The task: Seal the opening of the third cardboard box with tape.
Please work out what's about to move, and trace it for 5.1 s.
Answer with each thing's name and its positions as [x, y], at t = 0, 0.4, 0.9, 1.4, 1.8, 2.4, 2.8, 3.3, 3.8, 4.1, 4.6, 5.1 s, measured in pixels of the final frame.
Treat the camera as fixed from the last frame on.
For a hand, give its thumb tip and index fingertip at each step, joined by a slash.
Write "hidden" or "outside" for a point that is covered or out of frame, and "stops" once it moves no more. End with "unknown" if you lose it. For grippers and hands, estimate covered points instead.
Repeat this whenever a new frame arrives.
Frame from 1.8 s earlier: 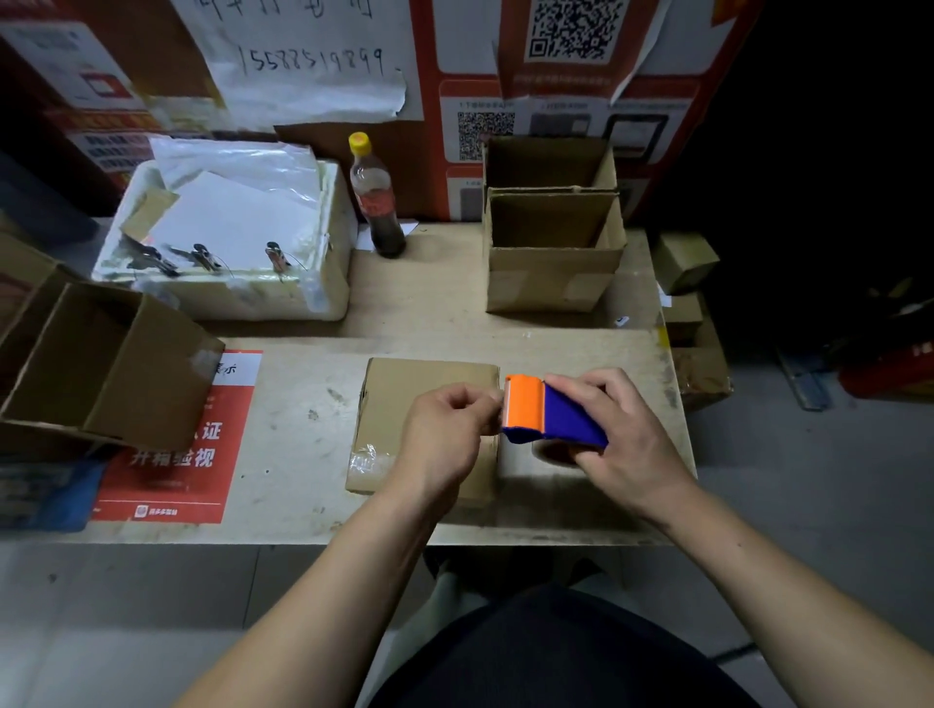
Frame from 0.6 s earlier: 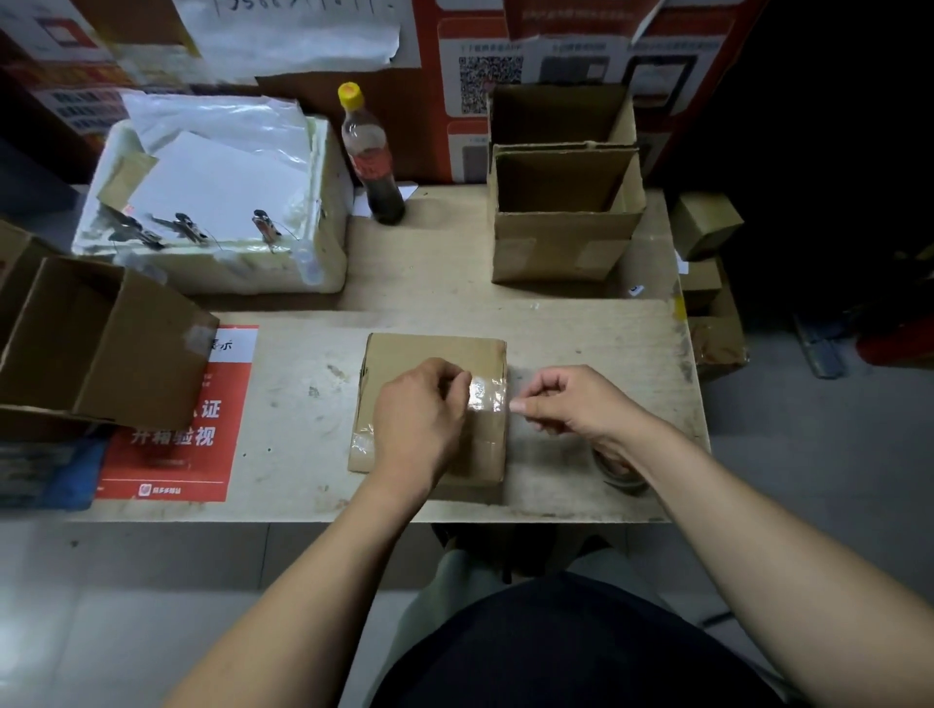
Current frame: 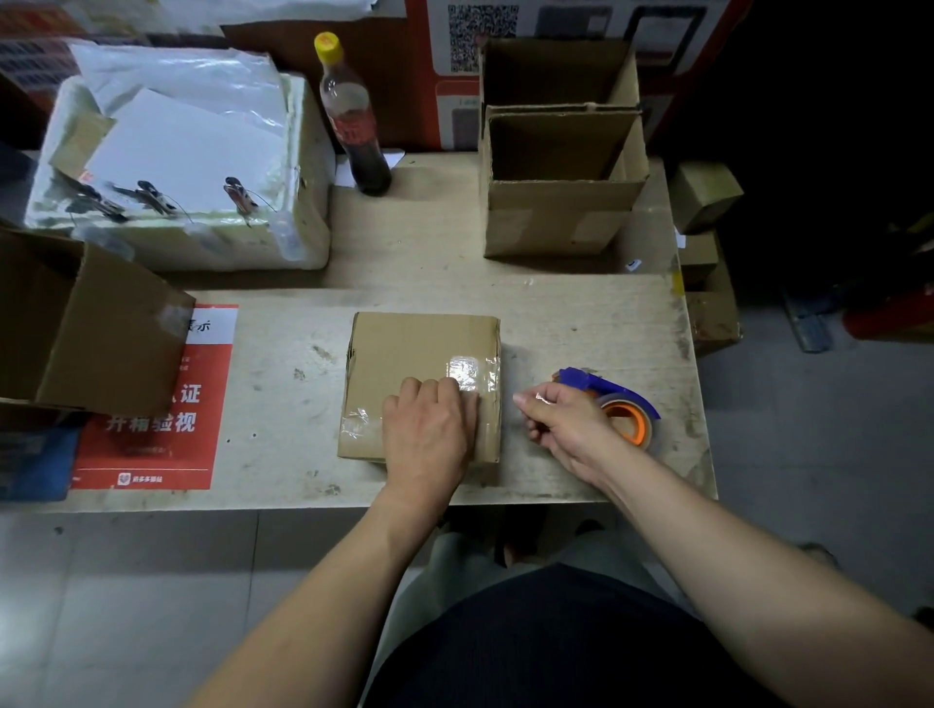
blue and orange tape dispenser: [610, 412] [610, 412] [610, 412] [610, 412] [610, 412] [610, 412] [610, 412] [596, 407] [583, 408] [611, 411] [610, 428] [607, 437]
left hand: [465, 394]/[445, 412] [477, 388]/[417, 402] [459, 387]/[421, 402] [439, 388]/[421, 400] [455, 401]/[420, 403] [455, 375]/[421, 378] [454, 374]/[421, 379] [476, 365]/[460, 370] [508, 356]/[518, 386] [466, 359]/[470, 379] [506, 354]/[497, 366] [471, 363]/[471, 376]
right hand: [513, 401]/[517, 403] [504, 394]/[512, 400] [497, 392]/[490, 389] [484, 412]/[501, 435] [476, 386]/[502, 416] [475, 350]/[494, 378] [550, 376]/[547, 373] [598, 402]/[601, 363] [593, 418]/[571, 345] [621, 409]/[600, 346] [614, 414]/[586, 374] [505, 395]/[509, 397]

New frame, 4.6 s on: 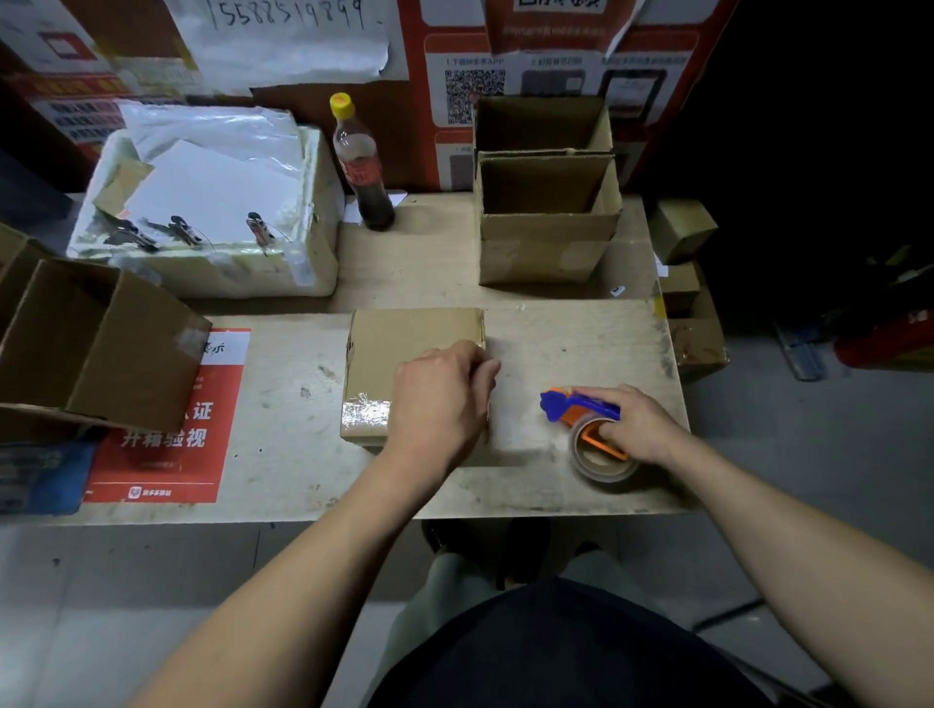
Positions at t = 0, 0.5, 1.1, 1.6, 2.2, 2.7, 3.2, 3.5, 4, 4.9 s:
small closed cardboard box: [414, 380] [414, 380] [414, 380] [414, 380] [414, 380] [414, 380] [414, 380] [414, 380] [393, 366] [446, 358]
left hand: [493, 359]/[486, 372] [462, 369]/[462, 381] [452, 397]/[441, 409] [443, 405]/[409, 412] [446, 395]/[410, 391] [444, 400]/[412, 389] [436, 403]/[412, 389] [432, 406]/[411, 388] [373, 400]/[356, 395] [488, 439]/[454, 388]
right hand: [601, 425]/[574, 388] [493, 399]/[497, 402] [497, 417]/[508, 388] [486, 417]/[503, 385] [485, 407]/[486, 399] [494, 392]/[487, 406] [458, 406]/[487, 426] [461, 395]/[491, 426] [481, 410]/[488, 427] [471, 321]/[500, 318]

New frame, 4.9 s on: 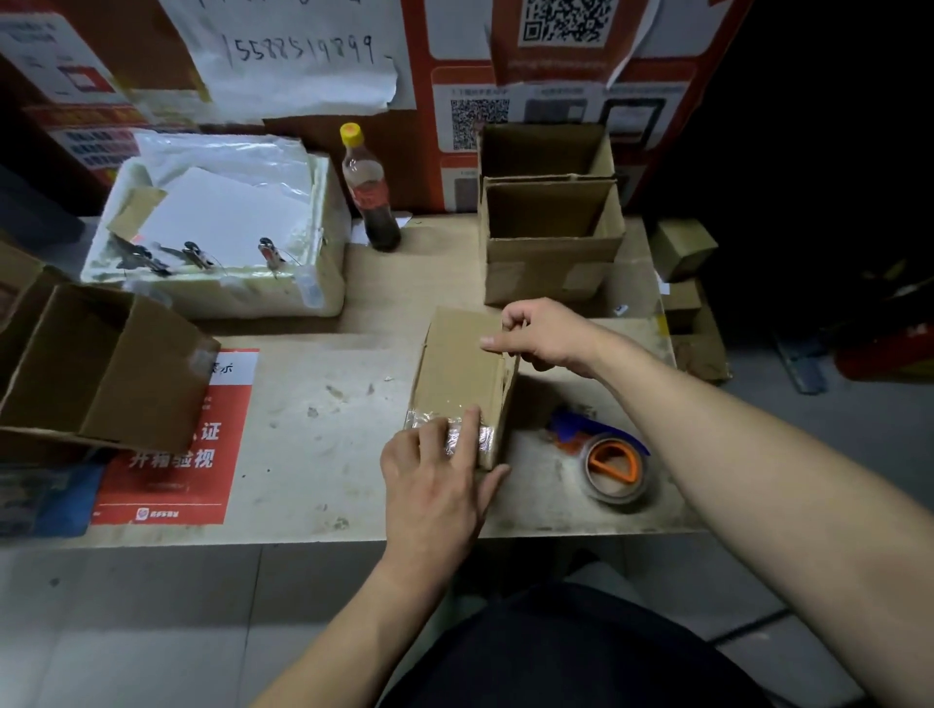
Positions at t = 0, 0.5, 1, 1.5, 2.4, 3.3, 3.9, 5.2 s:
small closed cardboard box: [461, 388] [454, 382] [455, 381] [453, 382] [479, 396] [479, 396] [479, 396] [462, 378]
blue and orange tape dispenser: [604, 457] [604, 457] [604, 457] [604, 457] [606, 414] [606, 416] [591, 443] [591, 443]
left hand: [498, 462]/[463, 411] [499, 453]/[461, 405] [501, 456]/[465, 406] [500, 454]/[465, 405] [529, 364]/[531, 387] [553, 381]/[551, 393] [506, 310]/[499, 328] [483, 344]/[427, 362]
right hand: [479, 344]/[508, 341] [485, 333]/[512, 349] [483, 385]/[505, 393] [484, 353]/[503, 371] [625, 439]/[608, 346] [611, 417]/[588, 366] [558, 328]/[527, 347] [500, 346]/[489, 367]

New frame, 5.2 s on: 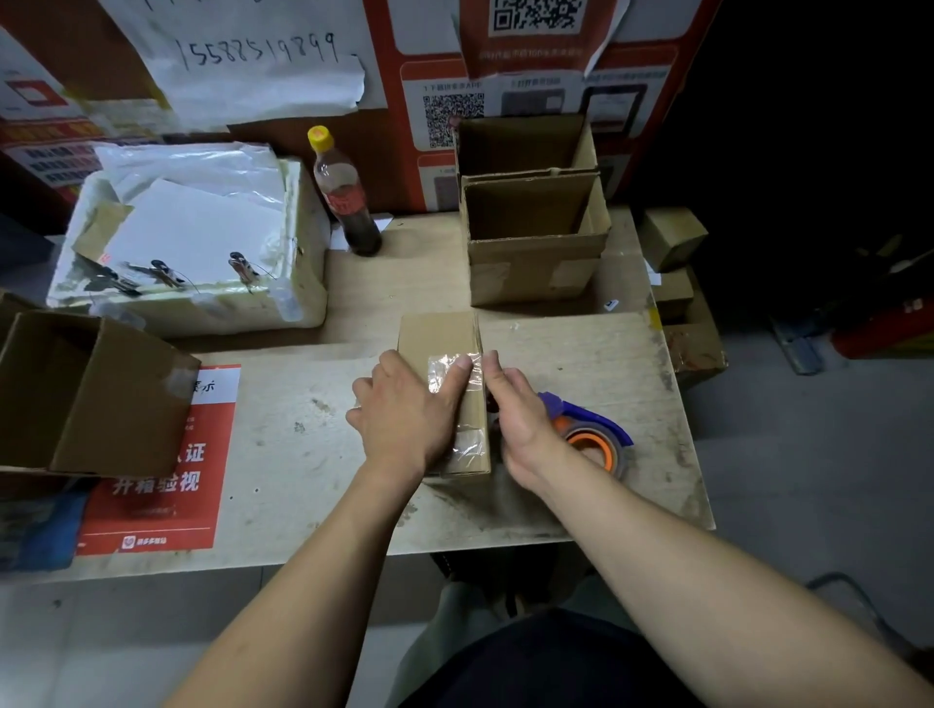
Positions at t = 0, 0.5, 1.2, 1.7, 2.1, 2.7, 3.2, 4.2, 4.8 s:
blue and orange tape dispenser: [587, 438] [587, 438] [587, 438] [587, 438] [579, 451] [573, 420] [573, 397] [583, 481] [583, 481]
left hand: [466, 354]/[409, 375] [443, 355]/[409, 374] [433, 352]/[410, 375] [439, 352]/[411, 371] [448, 368]/[413, 367] [458, 366]/[410, 341] [500, 366]/[504, 377] [512, 354]/[511, 365] [444, 382]/[431, 394]
right hand: [484, 354]/[475, 376] [495, 358]/[495, 381] [478, 359]/[490, 385] [455, 367]/[492, 381] [559, 408]/[551, 385] [577, 424]/[575, 366] [596, 420]/[583, 341] [579, 347]/[541, 336] [521, 383]/[520, 406]

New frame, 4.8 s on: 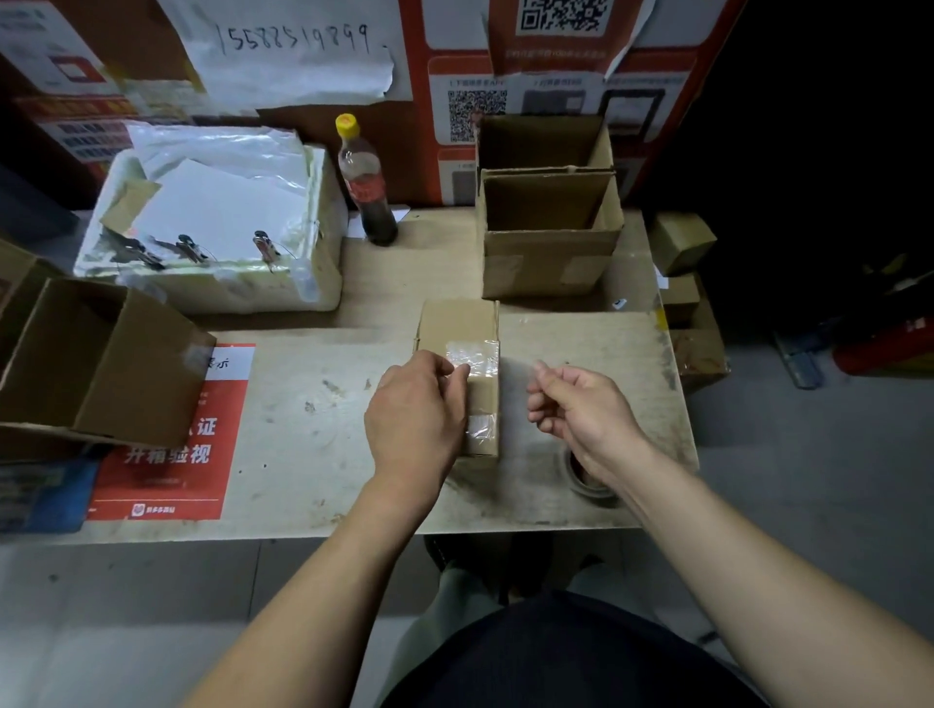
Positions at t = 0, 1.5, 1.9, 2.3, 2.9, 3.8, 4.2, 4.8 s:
blue and orange tape dispenser: [590, 470] [590, 470] [590, 470] [590, 470] [590, 470] [581, 392] [573, 383] [592, 430]
left hand: [459, 361]/[445, 373] [456, 366]/[420, 385] [427, 365]/[422, 387] [454, 372]/[427, 386] [462, 376]/[438, 376] [482, 336]/[467, 342] [505, 353]/[511, 368] [561, 353]/[550, 367]
right hand: [532, 367]/[530, 389] [496, 406]/[497, 412] [480, 379]/[506, 412] [473, 387]/[509, 422] [522, 409]/[521, 420] [593, 415]/[581, 334] [595, 411]/[584, 334] [594, 425]/[585, 392]

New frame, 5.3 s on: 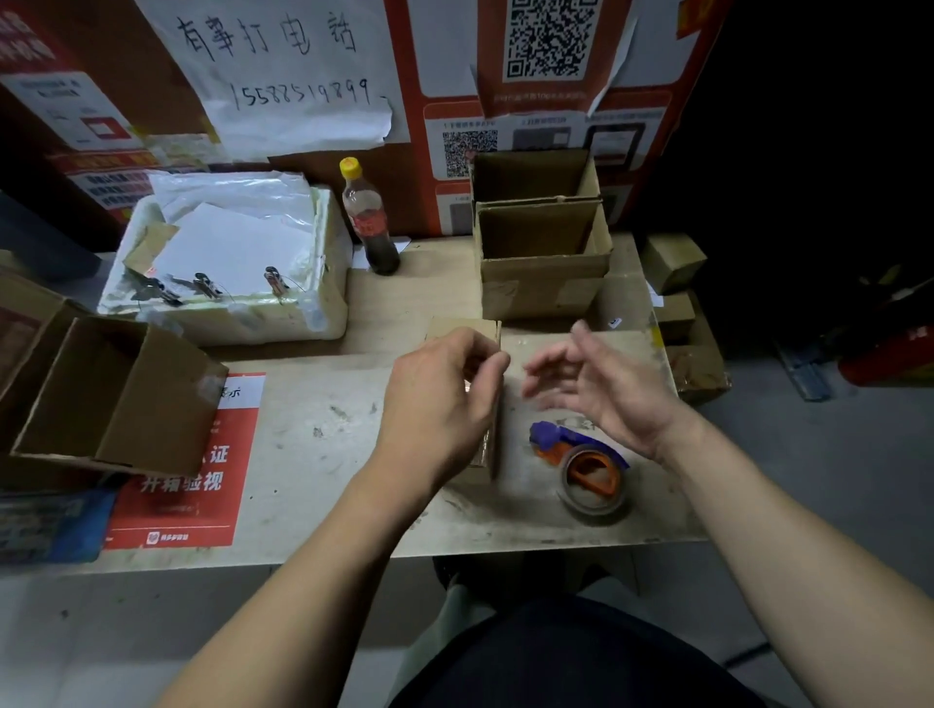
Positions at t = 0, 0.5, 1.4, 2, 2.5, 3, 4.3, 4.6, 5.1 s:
small closed cardboard box: [458, 396] [458, 396] [446, 385] [440, 382] [435, 388] [449, 385] [453, 379] [434, 381] [440, 429]
left hand: [499, 354]/[498, 365] [464, 423]/[439, 427] [430, 406]/[411, 414] [449, 398]/[416, 410] [426, 402]/[419, 407] [422, 393]/[441, 418] [413, 372]/[428, 392] [391, 400]/[392, 428] [409, 439]/[383, 472]
right hand: [568, 340]/[532, 371] [517, 430]/[527, 441] [497, 416]/[497, 418] [470, 413]/[494, 450] [464, 437]/[494, 477] [488, 404]/[506, 434] [515, 389]/[509, 411] [525, 405]/[512, 419] [494, 412]/[511, 430]

